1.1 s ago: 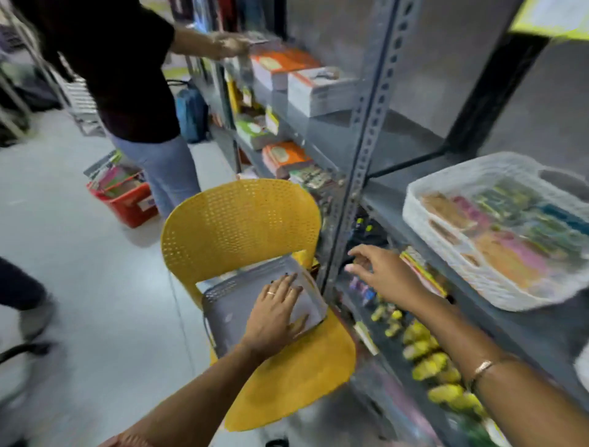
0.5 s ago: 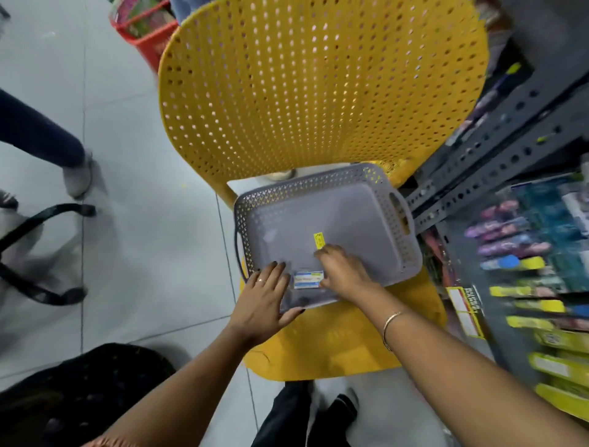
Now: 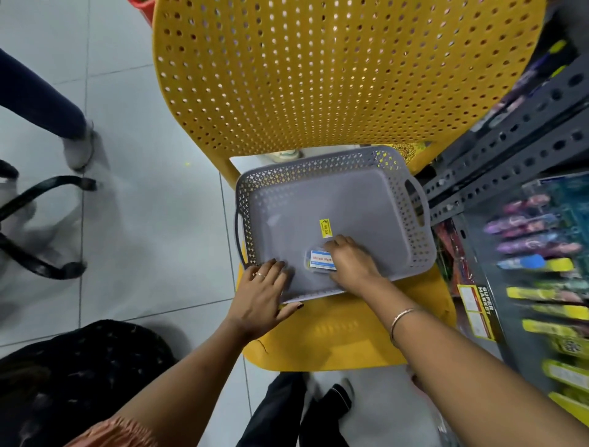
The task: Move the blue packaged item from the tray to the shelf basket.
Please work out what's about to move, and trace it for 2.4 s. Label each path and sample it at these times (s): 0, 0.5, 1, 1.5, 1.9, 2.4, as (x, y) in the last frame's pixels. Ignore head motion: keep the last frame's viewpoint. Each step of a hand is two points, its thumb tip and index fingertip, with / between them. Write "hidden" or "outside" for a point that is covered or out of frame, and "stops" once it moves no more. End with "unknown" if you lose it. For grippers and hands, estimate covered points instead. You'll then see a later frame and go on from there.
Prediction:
small clear box with blue label: (320, 261) (391, 234) hidden hidden hidden hidden
left hand: (301, 294)/(283, 273) (338, 282)/(311, 256) unknown
right hand: (334, 267)/(328, 243) (401, 254)/(405, 218) unknown

